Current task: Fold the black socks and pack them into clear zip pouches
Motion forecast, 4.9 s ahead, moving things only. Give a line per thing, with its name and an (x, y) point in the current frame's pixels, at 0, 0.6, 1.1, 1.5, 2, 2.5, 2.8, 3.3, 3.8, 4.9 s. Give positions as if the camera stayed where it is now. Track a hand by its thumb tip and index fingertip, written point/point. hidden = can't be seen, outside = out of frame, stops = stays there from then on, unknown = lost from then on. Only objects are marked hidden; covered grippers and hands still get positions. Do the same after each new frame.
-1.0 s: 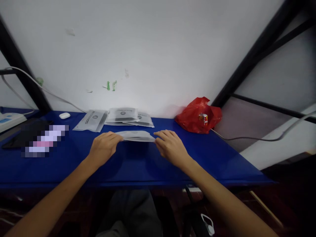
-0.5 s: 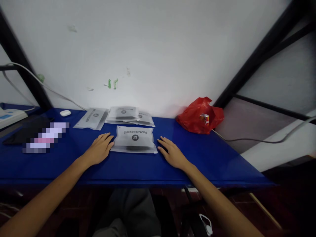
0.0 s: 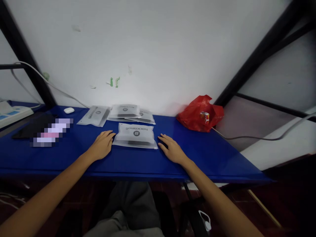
frosted zip pouch with black socks: (136, 136) (136, 135) (141, 131) (150, 114) stops
left hand: (112, 139)/(115, 134) (118, 133)/(117, 136) (121, 128)/(121, 131) (136, 110)/(136, 112) (142, 109)/(143, 106) (149, 114)/(145, 109) (146, 118)/(144, 111) (128, 134)/(127, 130) (127, 134)/(127, 130) (102, 125)/(105, 126)
right hand: (159, 144)/(157, 137) (153, 140)/(153, 143) (159, 135)/(159, 138) (165, 119)/(164, 121) (160, 116)/(160, 115) (152, 116)/(154, 111) (153, 122)/(155, 115) (144, 138)/(146, 133) (146, 139)/(146, 133) (147, 139)/(148, 133)

